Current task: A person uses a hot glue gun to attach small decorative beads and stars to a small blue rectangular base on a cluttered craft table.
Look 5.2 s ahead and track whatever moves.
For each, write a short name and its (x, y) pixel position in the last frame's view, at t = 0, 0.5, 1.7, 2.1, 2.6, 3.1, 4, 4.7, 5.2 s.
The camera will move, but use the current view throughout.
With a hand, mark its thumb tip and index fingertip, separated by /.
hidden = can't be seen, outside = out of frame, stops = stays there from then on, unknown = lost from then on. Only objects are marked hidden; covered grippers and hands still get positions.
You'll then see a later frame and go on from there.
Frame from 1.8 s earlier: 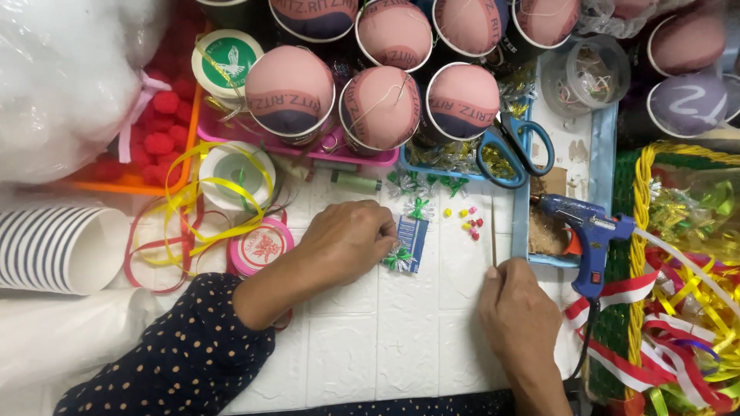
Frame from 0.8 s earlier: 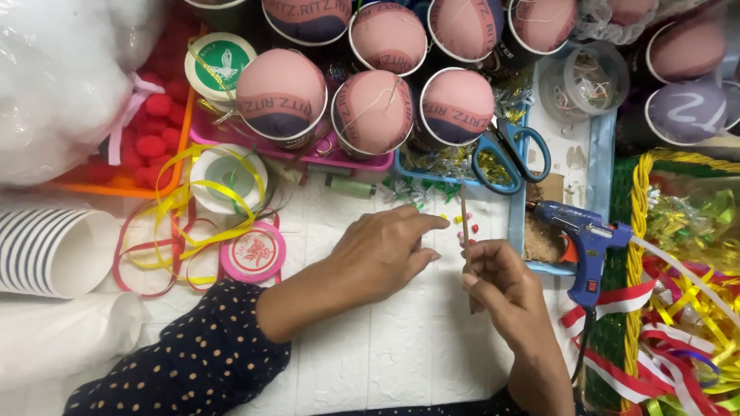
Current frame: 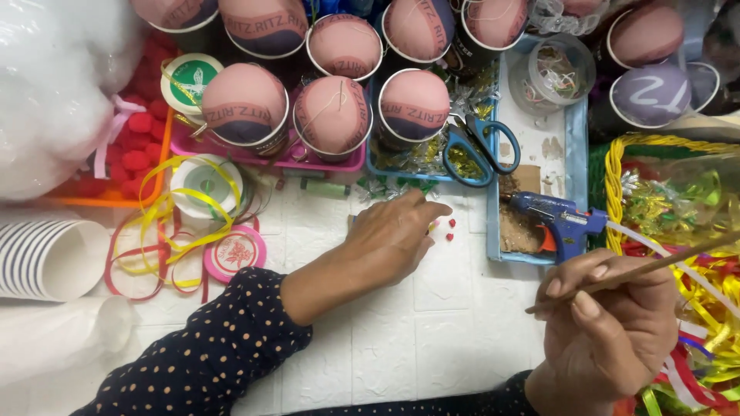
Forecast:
thin wooden stick: (638, 272) (464, 219) (425, 258) (423, 257) (429, 249) (424, 247) (424, 244) (442, 227) (426, 235)
left hand: (428, 241)/(446, 211) (358, 238)/(366, 233) (363, 251)/(362, 246) (365, 252)/(362, 245) (363, 252)/(363, 245) (362, 251)/(362, 245) (367, 259)/(364, 242) stops
right hand: (583, 298)/(600, 276) (419, 240)/(433, 229) (394, 253)/(388, 256) (395, 253)/(387, 253) (404, 254)/(401, 250) (393, 250)/(391, 251) (393, 248)/(389, 248) (410, 241)/(414, 234) (394, 247)/(394, 242)

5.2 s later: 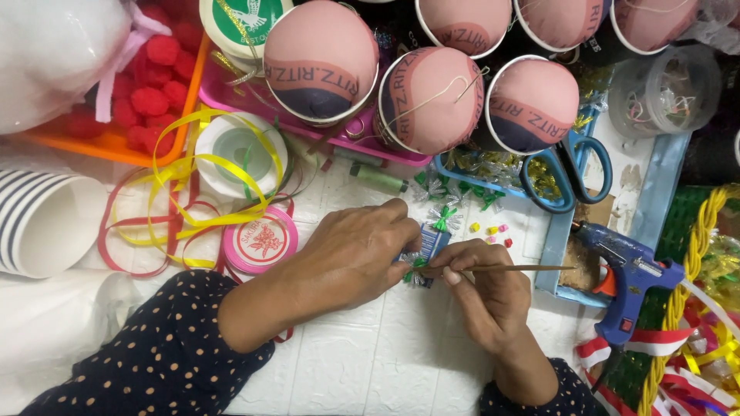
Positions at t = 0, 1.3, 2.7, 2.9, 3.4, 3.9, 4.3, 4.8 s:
thin wooden stick: (497, 268) (494, 265) (544, 243) (562, 246) (614, 253) (567, 245) (507, 245) (504, 245)
small blue rectangular card: (429, 247) (429, 247) (429, 253) (431, 256) (438, 265) (438, 267) (437, 271) (433, 268)
green and silver tinsel bow: (415, 269) (413, 268) (416, 267) (418, 268) (420, 273) (418, 274) (417, 275) (389, 331)
left hand: (405, 268)/(408, 250) (401, 269)/(406, 252) (400, 263)/(413, 240) (405, 264)/(416, 240) (410, 254)/(415, 246) (410, 258)/(408, 252) (411, 261)/(406, 260) (410, 303)/(399, 303)
right hand: (453, 271)/(456, 268) (452, 270)/(453, 267) (509, 247)/(521, 241) (518, 248)/(533, 244) (566, 247)/(576, 244) (525, 247)/(533, 241) (471, 253)/(468, 252) (471, 250)/(467, 249)

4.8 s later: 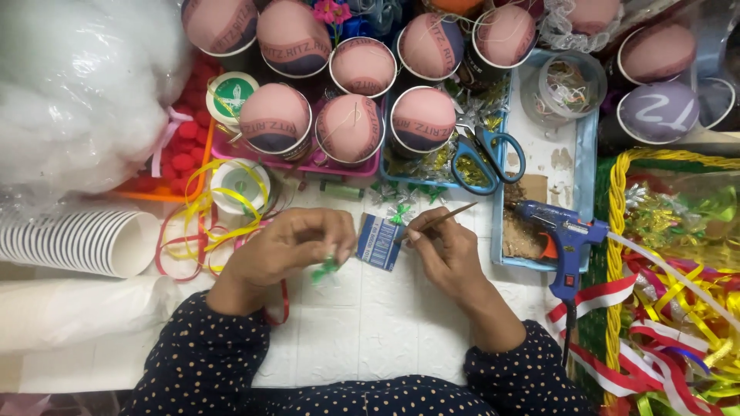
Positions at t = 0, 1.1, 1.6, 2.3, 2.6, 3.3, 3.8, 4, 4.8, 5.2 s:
thin wooden stick: (437, 221) (433, 193) (418, 228) (437, 216) (428, 222) (538, 241) (529, 252) (508, 259) stops
small blue rectangular card: (379, 243) (389, 236) (380, 258) (382, 255) (379, 258) (389, 253) (414, 256) stops
green and silver tinsel bow: (325, 269) (374, 252) (366, 264) (368, 264) (373, 257) stops
green and silver tinsel bow: (400, 213) (400, 213) (400, 213) (400, 213) (400, 213) (405, 228) (402, 232) hidden hidden hidden
left hand: (335, 249)/(335, 255) (376, 234)/(373, 233) (366, 245)/(369, 237) (361, 278)/(371, 246) (372, 271)/(376, 243) (399, 292)/(391, 236) (405, 243)/(407, 223) (415, 235)/(417, 221) (419, 216)/(420, 213) (415, 216)/(407, 218)
right hand: (413, 229)/(411, 228) (424, 225)/(425, 223) (413, 248)/(413, 245) (430, 243)/(430, 241) (427, 250)/(427, 247) (520, 263)/(524, 262) (496, 287)/(496, 285) (485, 297)/(487, 295) (490, 294)/(490, 285) (478, 297)/(477, 290)

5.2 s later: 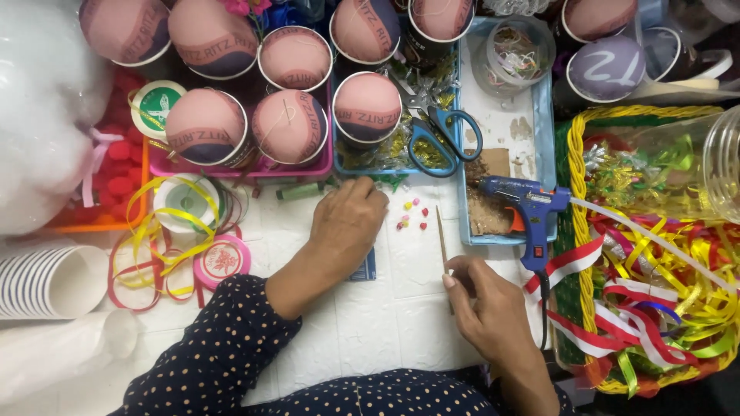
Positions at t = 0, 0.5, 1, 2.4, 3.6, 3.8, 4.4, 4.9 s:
blue hot glue gun: (530, 198) (530, 198) (530, 198) (530, 198) (548, 211) (566, 216) (635, 247) (546, 287)
small yellow bead: hidden (413, 237) (424, 283) (419, 294) hidden hidden hidden (370, 272)
left hand: (378, 207)/(371, 210) (410, 228)/(409, 235) (414, 278)/(421, 275) (416, 294)/(413, 284) (475, 264)/(475, 260) (474, 262)/(473, 258) (463, 261)/(473, 261) (362, 271)/(367, 272)
right hand: (449, 281)/(448, 274) (445, 278)/(438, 270) (425, 286)/(406, 293) (427, 294)/(414, 307) (537, 247)/(556, 234) (551, 253)/(587, 243) (595, 275)/(620, 268) (513, 311)/(533, 279)

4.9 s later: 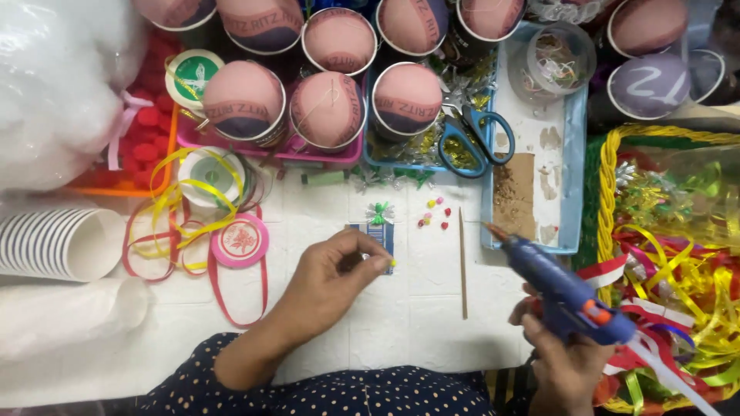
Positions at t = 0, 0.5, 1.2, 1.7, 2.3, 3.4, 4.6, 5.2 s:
blue hot glue gun: (564, 296) (461, 302) (445, 292) (444, 289) (450, 290) (486, 276) (473, 279) (469, 280)
small yellow bead: (392, 262) (367, 255) (369, 258) (369, 259) (369, 259) (363, 252) hidden hidden
left hand: (384, 261)/(388, 262) (358, 253)/(359, 258) (358, 252)/(358, 261) (359, 254)/(358, 260) (359, 253)/(360, 260) (352, 248)/(352, 255) (351, 251)/(349, 254) (352, 251)/(351, 248)
right hand: (528, 317)/(551, 287) (456, 331)/(467, 292) (441, 312)/(440, 299) (439, 312)/(441, 309) (446, 315)/(447, 300) (468, 309)/(473, 286) (460, 312)/(460, 293) (457, 313)/(457, 294)

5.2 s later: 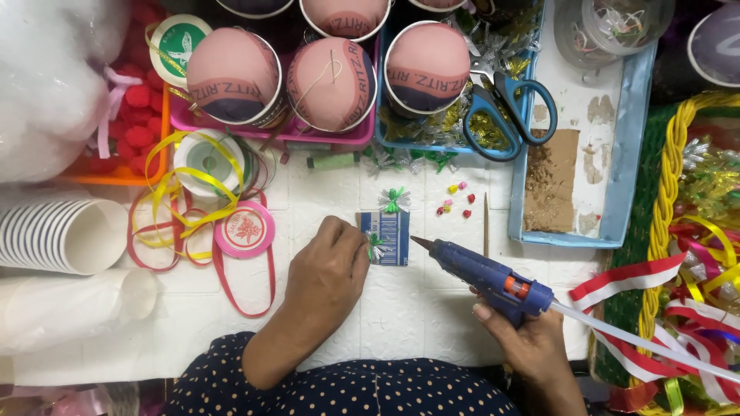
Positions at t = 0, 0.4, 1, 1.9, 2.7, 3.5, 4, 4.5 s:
blue hot glue gun: (494, 277) (472, 285) (447, 283) (445, 282) (438, 284) (431, 297) (447, 302) (506, 270)
green and silver tinsel bow: (375, 247) (377, 247) (381, 249) (382, 247) (387, 248) (379, 250) (388, 249) (424, 273)
left hand: (364, 244)/(364, 240) (368, 244)/(369, 239) (370, 246)/(370, 238) (371, 244)/(370, 238) (384, 244)/(375, 235) (540, 408)/(523, 348) outside (441, 415)/(457, 387)
right hand: (478, 309)/(479, 288) (466, 316)/(466, 301) (444, 313)/(447, 305) (444, 311)/(447, 303) (443, 314)/(444, 297) (447, 329)/(441, 339) (450, 327)/(461, 314) (498, 312)/(494, 287)

